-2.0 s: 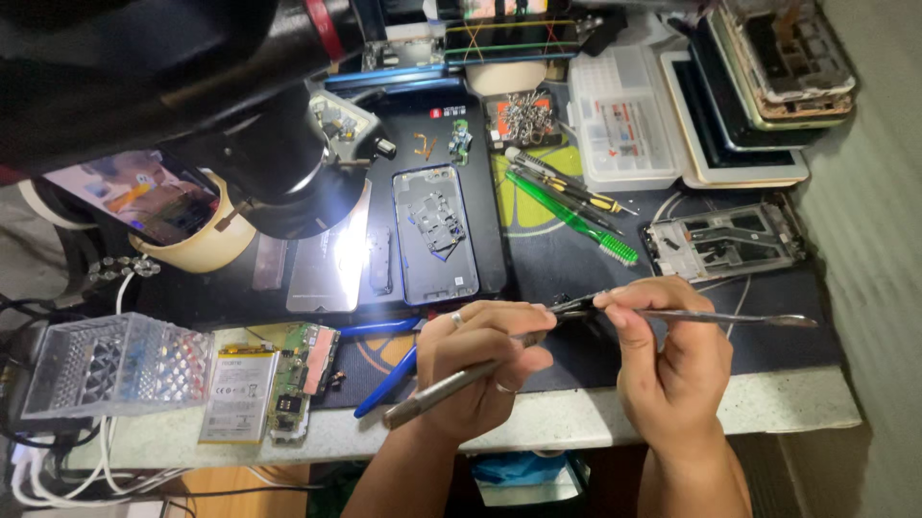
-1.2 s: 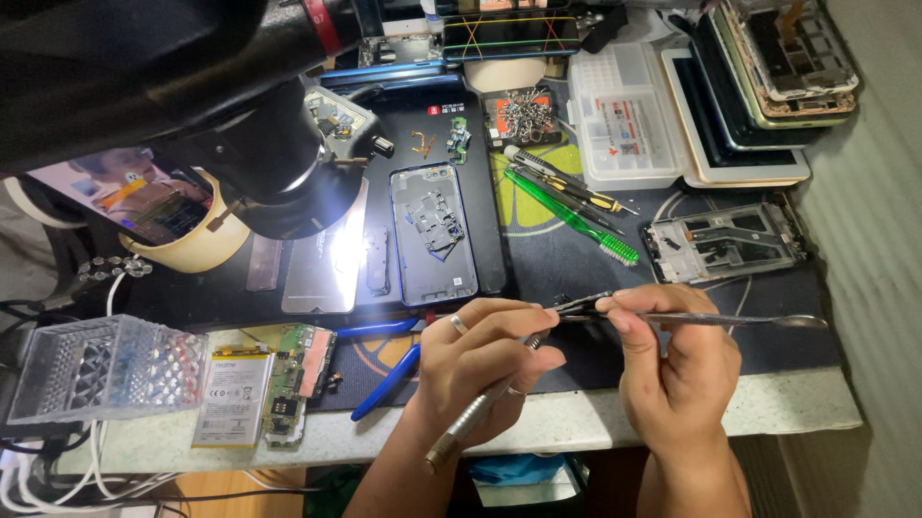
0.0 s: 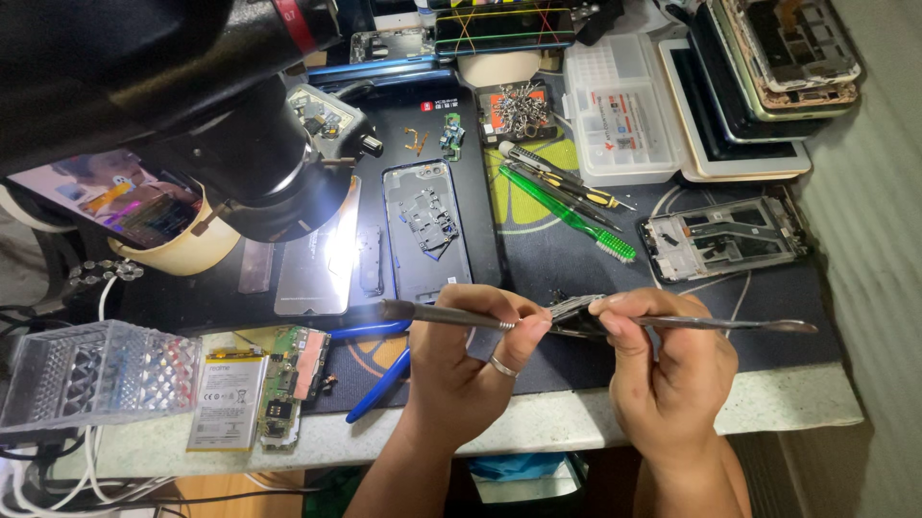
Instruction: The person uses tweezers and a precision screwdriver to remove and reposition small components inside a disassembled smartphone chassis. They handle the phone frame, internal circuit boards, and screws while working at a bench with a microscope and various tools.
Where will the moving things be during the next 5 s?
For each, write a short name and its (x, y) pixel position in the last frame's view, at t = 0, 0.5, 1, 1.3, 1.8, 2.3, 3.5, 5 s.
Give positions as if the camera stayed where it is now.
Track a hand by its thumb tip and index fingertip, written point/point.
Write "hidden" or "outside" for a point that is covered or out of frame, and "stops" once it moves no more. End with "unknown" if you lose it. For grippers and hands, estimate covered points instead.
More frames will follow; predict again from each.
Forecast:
black phone frame with metal midplate: (568, 307) (565, 307) (563, 305) (565, 305) (561, 304) (558, 304) (570, 290) (539, 289)
phone display panel with orange flex cable: (578, 331) (573, 327) (574, 329) (574, 331) (571, 330) (568, 332) (575, 314) (548, 299)
flat metal pry tool: (702, 322) (701, 323) (708, 328) (701, 334) (700, 332) (694, 332) (718, 317) (627, 270)
knurled metal precision tool: (454, 317) (410, 297) (475, 427) (451, 345) (450, 390) (445, 369) (449, 359) (440, 371)
left hand: (539, 324)/(506, 314) (498, 312)/(470, 295) (554, 362)/(518, 371) (541, 339)/(509, 325) (538, 347)/(506, 348) (532, 341)/(503, 328) (541, 328)/(504, 322) (522, 320)/(484, 321)
right hand: (610, 308)/(626, 308) (615, 299)/(635, 303) (613, 302)/(639, 306) (609, 303)/(633, 308) (609, 301)/(631, 304) (605, 296)/(629, 301) (617, 303)/(632, 291) (566, 278)/(564, 269)

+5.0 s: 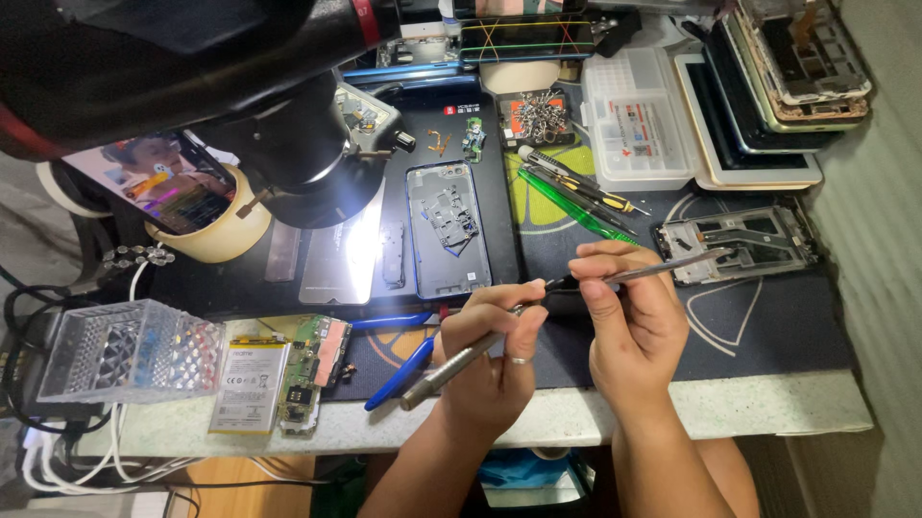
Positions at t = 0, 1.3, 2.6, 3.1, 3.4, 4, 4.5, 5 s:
black phone frame with metal midplate: (556, 286) (605, 273) (617, 257) (591, 262) (621, 256) (619, 255) (614, 265) (613, 260)
phone display panel with orange flex cable: (565, 296) (607, 299) (625, 282) (600, 277) (604, 281) (613, 289) (620, 295) (623, 293)
flat metal pry tool: (643, 270) (694, 301) (771, 278) (832, 308) (668, 275) (675, 266) (683, 261) (685, 263)
knurled metal precision tool: (458, 363) (511, 277) (520, 295) (498, 273) (540, 374) (511, 348) (525, 267) (548, 257)
left hand: (539, 316)/(503, 315) (582, 289)/(557, 267) (589, 290)/(561, 273) (568, 286)/(541, 273) (603, 316)/(592, 311) (597, 331)/(575, 321) (578, 306)/(553, 259) (598, 332)/(568, 277)
right hand: (583, 277)/(581, 268) (632, 265)/(633, 257) (710, 262)/(703, 251) (764, 270)/(757, 274) (616, 288)/(644, 244) (623, 274)/(633, 275) (646, 281)/(626, 240) (654, 279)/(630, 261)

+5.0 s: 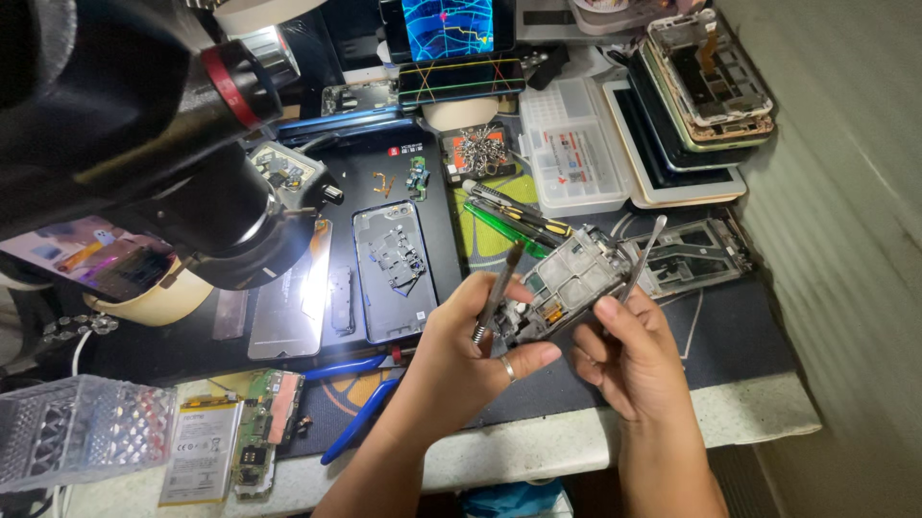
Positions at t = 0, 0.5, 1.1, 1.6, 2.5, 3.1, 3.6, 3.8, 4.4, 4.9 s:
black phone frame with metal midplate: (563, 283) (583, 290) (585, 289) (566, 269) (468, 294) (576, 280) (613, 284) (613, 283) (600, 280) (592, 277)
phone display panel with orange flex cable: (576, 315) hidden hidden (603, 304) (604, 281) (606, 312) hidden hidden hidden hidden
flat metal pry tool: (632, 279) (657, 251) (658, 248) (652, 253) (682, 262) (659, 256) (687, 258) (678, 270) (654, 266) (651, 268)
knurled metal precision tool: (498, 288) (526, 325) (555, 340) (487, 303) (402, 255) (521, 325) (527, 355) (532, 379) (551, 383) (541, 379)
left hand: (553, 357)/(521, 305) (563, 362)/(530, 313) (562, 360)/(553, 337) (546, 345)/(525, 306) (517, 344)/(484, 264) (548, 350)/(539, 271) (562, 366)/(550, 285) (560, 358)/(554, 307) (557, 361)/(561, 317) (565, 357)/(554, 311)
right hand: (604, 298)/(583, 281) (597, 341)/(589, 289) (596, 333)/(586, 286) (599, 330)/(591, 288) (609, 320)/(628, 238) (590, 330)/(595, 271) (665, 312)/(629, 296) (664, 308)/(620, 292) (656, 286)/(586, 254) (642, 287)/(583, 263)

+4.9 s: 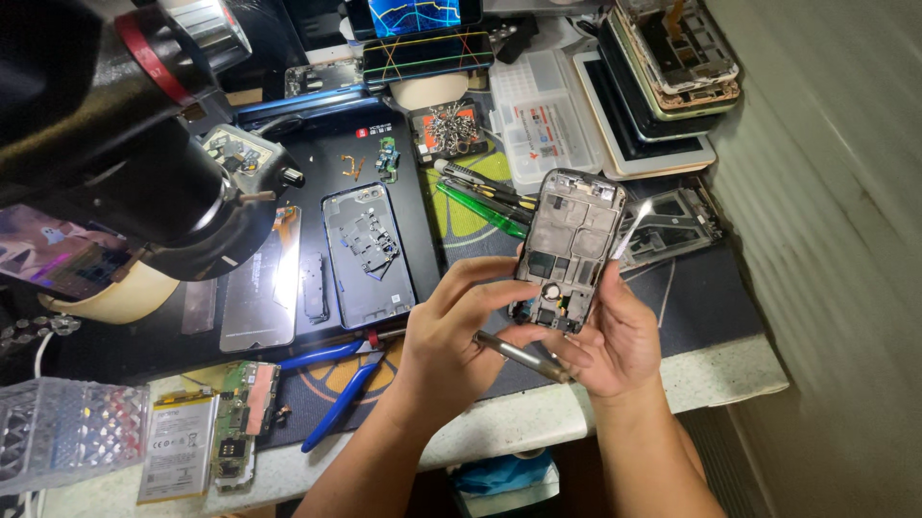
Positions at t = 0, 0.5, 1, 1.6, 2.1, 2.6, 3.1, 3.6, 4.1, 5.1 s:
black phone frame with metal midplate: (568, 252) (577, 256) (516, 275) (477, 266) (447, 284) (481, 313) (508, 294) (496, 281) (470, 257) (406, 222)
phone display panel with orange flex cable: hidden hidden (597, 255) (609, 257) (608, 261) (608, 253) (580, 258) (596, 252) (581, 280) (465, 350)
flat metal pry tool: (627, 240) (610, 220) (592, 196) (554, 354) (561, 359) (550, 367) (563, 360) (574, 354) (584, 349) (606, 320)
knurled metal precision tool: (520, 355) (533, 359) hidden hidden (355, 261) (407, 280) (423, 276) (438, 271) (433, 274) (360, 252)
left hand: (543, 332)/(530, 287) (547, 338)/(537, 284) (509, 307)/(450, 207) (524, 325)/(493, 227) (511, 326)/(474, 230) (533, 367)/(519, 264) (553, 360)/(528, 271) (542, 348)/(516, 255) (518, 327)/(486, 232) (413, 288)/(450, 212)
right hand: (619, 260)/(559, 239) (625, 279)/(584, 255) (617, 285)/(579, 215) (621, 291)/(606, 211) (622, 299)/(626, 209) (648, 274)/(592, 210) (595, 268)/(546, 258) (612, 268)/(586, 225) (622, 251)/(623, 234) (529, 360)/(502, 342)

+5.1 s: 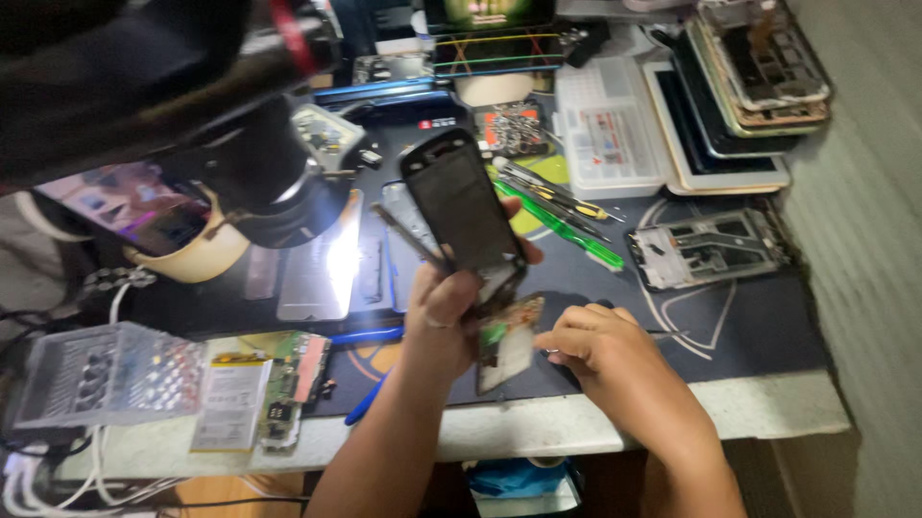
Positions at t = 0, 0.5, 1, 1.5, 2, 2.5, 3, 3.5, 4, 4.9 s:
black phone frame with metal midplate: (464, 213) (504, 222) (546, 240) (543, 237) (551, 232) (763, 173) (759, 170) (676, 188) (549, 232) (539, 234)
phone display panel with orange flex cable: (509, 345) (539, 356) (553, 363) (565, 356) (568, 355) (690, 313) (679, 306) (630, 321) (560, 349) (556, 355)
flat metal pry tool: (655, 332) hidden hidden hidden hidden (588, 348) (588, 348) (588, 348) hidden hidden
knurled metal precision tool: (412, 239) (464, 238) (495, 237) (463, 239) (473, 243) (499, 345) (507, 343) (489, 356) stops
blue-handled flush cutters: (375, 361) (375, 361) (375, 361) (375, 361) (375, 361) (375, 361) (375, 361) (390, 349) (390, 357) (403, 356)
left hand: (467, 277)/(505, 209) (510, 278)/(547, 222) (532, 266)/(542, 256) (519, 261)/(510, 244) (532, 261)/(520, 232) (486, 368)/(489, 341) (497, 372)/(499, 356) (405, 380)/(391, 357) (403, 370)/(386, 371) (368, 374)/(401, 355)
right hand: (564, 365)/(539, 343) (570, 316)/(552, 295) (563, 322)/(594, 241) (568, 319)/(592, 241) (567, 335)/(562, 275) (717, 286)/(759, 224) (703, 277)/(746, 217) (640, 294)/(670, 228) (549, 321)/(551, 260) (544, 325)/(545, 266)

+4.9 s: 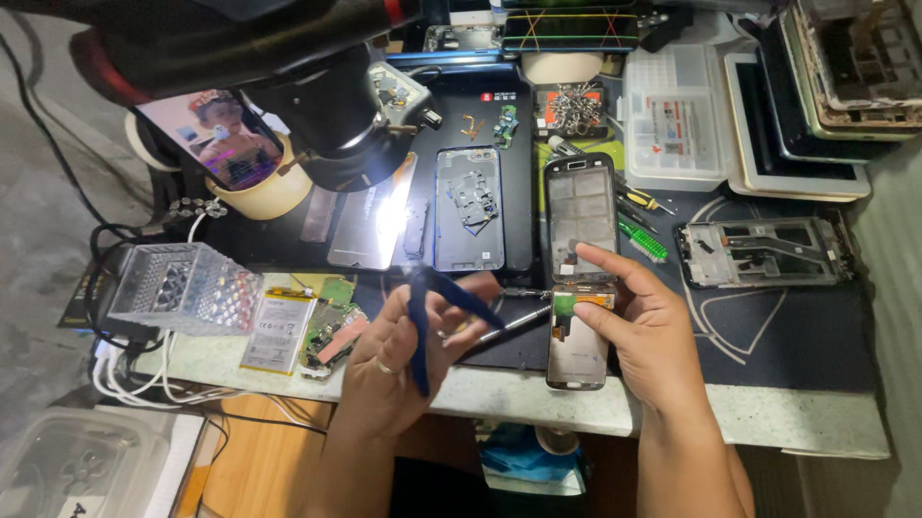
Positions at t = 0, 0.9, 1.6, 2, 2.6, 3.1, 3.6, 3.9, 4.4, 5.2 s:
black phone frame with metal midplate: (582, 217) (572, 216) (564, 218) (562, 222) (559, 225) (561, 226) (568, 232) (610, 207) (617, 201) (622, 200)
phone display panel with orange flex cable: (581, 338) (576, 344) (572, 350) (578, 355) (579, 357) (579, 357) (576, 358) (594, 344) (584, 331) (541, 332)
blue-handled flush cutters: (435, 307) (512, 295) (520, 299) (528, 302) (524, 304) (527, 306) (527, 318) (461, 307) (447, 316) (413, 333)
left hand: (401, 321)/(432, 311) (486, 317)/(503, 274) (495, 320)/(513, 271) (502, 321)/(515, 273) (499, 319)/(505, 285) (500, 325)/(504, 291) (503, 334)/(510, 323) (462, 338)/(467, 284) (455, 343)/(460, 313) (525, 337)/(498, 281)
right hand: (574, 308)/(583, 251) (564, 318)/(574, 257) (565, 319)/(573, 250) (564, 324)/(568, 254) (566, 330)/(568, 256) (567, 331)/(570, 256) (566, 336)/(571, 248) (587, 317)/(616, 226) (583, 310)/(623, 222) (602, 303)/(630, 242)

